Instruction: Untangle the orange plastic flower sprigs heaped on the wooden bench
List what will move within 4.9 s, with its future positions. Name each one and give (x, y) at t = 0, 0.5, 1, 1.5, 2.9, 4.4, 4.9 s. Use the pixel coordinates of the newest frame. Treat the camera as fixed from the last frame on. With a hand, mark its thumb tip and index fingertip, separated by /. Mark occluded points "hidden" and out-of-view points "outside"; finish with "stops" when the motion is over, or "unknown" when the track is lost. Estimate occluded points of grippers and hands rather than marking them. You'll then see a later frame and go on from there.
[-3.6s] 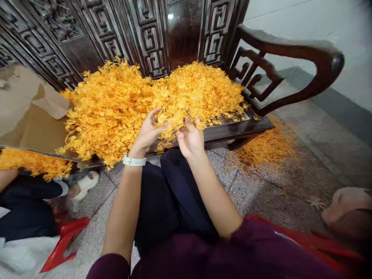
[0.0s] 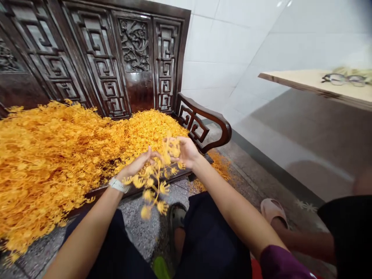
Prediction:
orange plastic flower sprig: (156, 177) (151, 190) (146, 201) (161, 174) (158, 176) (146, 159) (149, 164)
right hand: (170, 142)/(171, 143) (183, 241)/(190, 237) (163, 193)/(170, 199) (162, 165)/(164, 170) (163, 158)/(166, 164) (152, 153)/(153, 152) (149, 155)/(152, 154)

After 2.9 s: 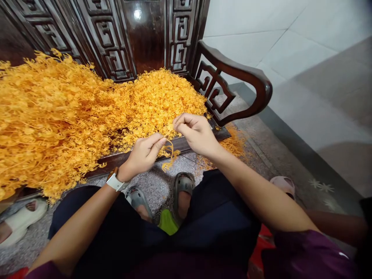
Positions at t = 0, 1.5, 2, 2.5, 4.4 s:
orange plastic flower sprig: (169, 147) (155, 127) (158, 133) (140, 130) (140, 124)
left hand: (166, 141)/(161, 150) (152, 117)/(155, 121) (156, 124)/(154, 123) (136, 116)/(132, 118) (134, 119)/(127, 116)
right hand: (175, 127)/(179, 134) (162, 121)/(163, 120) (158, 123)/(162, 122) (155, 205)/(158, 205) (148, 111)/(153, 117)

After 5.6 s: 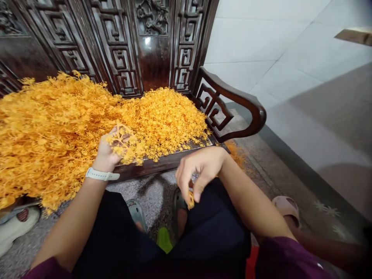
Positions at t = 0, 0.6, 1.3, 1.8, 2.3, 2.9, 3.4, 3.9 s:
orange plastic flower sprig: (124, 144) (147, 148) (158, 145) (151, 160) (116, 151) (154, 147) (153, 154) (164, 142)
left hand: (122, 130)/(117, 131) (142, 138)/(136, 133) (155, 137)/(149, 135) (161, 149)/(155, 144) (125, 138)/(122, 127) (147, 137)/(146, 133) (154, 143)/(153, 140) (166, 150)/(167, 147)
right hand: (204, 201)/(192, 198) (162, 134)/(163, 132) (159, 135)/(159, 136) (158, 150)/(160, 153) (210, 131)/(189, 144) (162, 139)/(163, 141) (160, 138)/(165, 127) (162, 137)/(166, 130)

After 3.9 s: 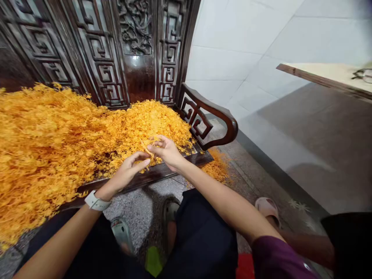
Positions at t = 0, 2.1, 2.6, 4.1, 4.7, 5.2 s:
orange plastic flower sprig: (148, 154) (140, 164) (149, 168) (145, 177) (139, 167) (141, 167)
left hand: (150, 161)/(152, 158) (137, 160)/(137, 158) (150, 170)/(147, 167) (142, 168)/(140, 172) (138, 153)/(134, 156) (137, 152)/(135, 154)
right hand: (146, 149)/(151, 141) (140, 162)/(151, 160) (143, 158)/(154, 163) (174, 129)/(176, 137) (174, 98)/(164, 107) (155, 131)/(157, 138)

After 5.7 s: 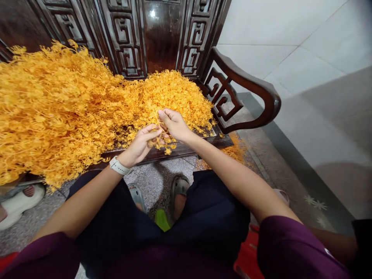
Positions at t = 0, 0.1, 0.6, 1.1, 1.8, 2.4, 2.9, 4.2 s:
orange plastic flower sprig: (163, 138) (159, 141) (154, 147) (129, 131) (153, 140) (159, 147) (155, 174) (166, 159)
left hand: (165, 131)/(163, 132) (165, 130)/(163, 137) (152, 124)/(151, 147) (124, 109)/(131, 123) (158, 121)/(158, 129) (161, 121)/(158, 136) (158, 137)/(158, 152) (175, 159)/(164, 170)
right hand: (155, 111)/(162, 122) (150, 119)/(160, 126) (151, 110)/(160, 123) (188, 140)/(188, 143) (169, 100)/(165, 109) (156, 115)/(162, 116) (180, 125)/(178, 119) (180, 88)/(175, 104)

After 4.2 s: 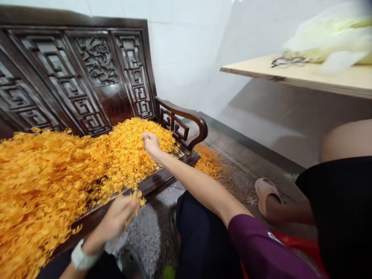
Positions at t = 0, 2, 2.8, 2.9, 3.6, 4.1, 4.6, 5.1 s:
orange plastic flower sprig: (134, 201) (125, 173) (103, 178) (103, 177) (117, 183) (121, 176) (133, 212) (89, 189)
left hand: (139, 199)/(137, 214) (131, 179)/(129, 185) (107, 175)/(110, 181) (107, 175)/(110, 180) (122, 182)/(124, 190) (123, 179)/(122, 191) (128, 210)/(129, 223) (88, 181)/(91, 189)
right hand: (134, 137)/(134, 149) (127, 156)/(139, 165) (167, 209)/(159, 208) (134, 163)/(132, 171) (122, 173)/(128, 174) (124, 157)/(128, 162) (141, 140)/(142, 143) (132, 136)/(130, 144)

